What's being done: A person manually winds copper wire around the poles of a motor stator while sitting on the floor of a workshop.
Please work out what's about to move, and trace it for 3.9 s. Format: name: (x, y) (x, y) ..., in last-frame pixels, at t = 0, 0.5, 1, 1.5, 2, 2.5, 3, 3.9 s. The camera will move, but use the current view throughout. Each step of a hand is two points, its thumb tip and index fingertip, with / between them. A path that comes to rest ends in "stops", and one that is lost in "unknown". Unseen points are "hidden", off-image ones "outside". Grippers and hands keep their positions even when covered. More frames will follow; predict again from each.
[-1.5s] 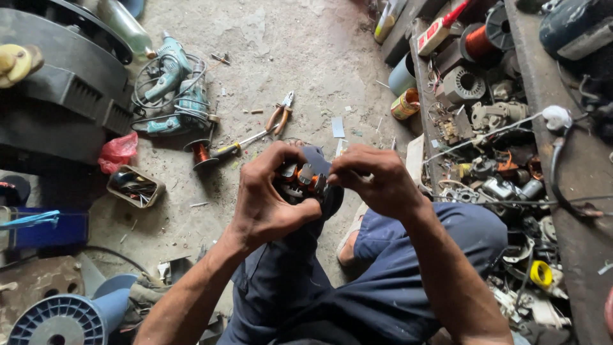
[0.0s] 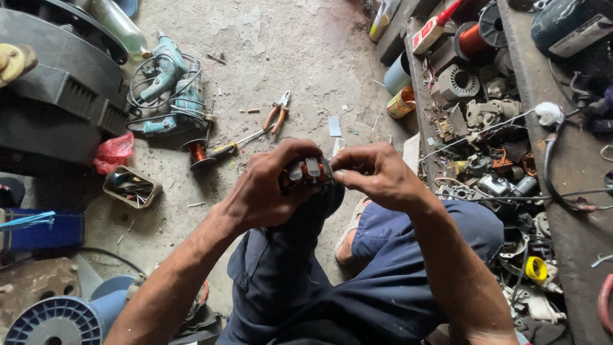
motor stator with copper windings: (307, 173) (305, 167) (308, 166) (311, 177) (308, 176) (301, 186) (294, 178) (73, 89)
thin copper wire strand: (333, 174) (334, 180) (330, 176) (333, 173) (330, 174) (321, 172) (325, 181) (267, 112)
left hand: (317, 184)/(324, 150) (316, 180)/(313, 141) (321, 180)/(320, 144) (332, 187)/(325, 151) (325, 187)/(315, 157) (320, 202)/(320, 174) (314, 197)/(307, 161) (51, 52)/(55, 65)
right hand: (334, 175)/(327, 175) (336, 186)/(328, 183) (341, 171)/(332, 177) (337, 174)/(340, 172) (333, 173)/(331, 171) (320, 171)/(320, 174) (330, 181)/(326, 185) (443, 178)/(434, 167)

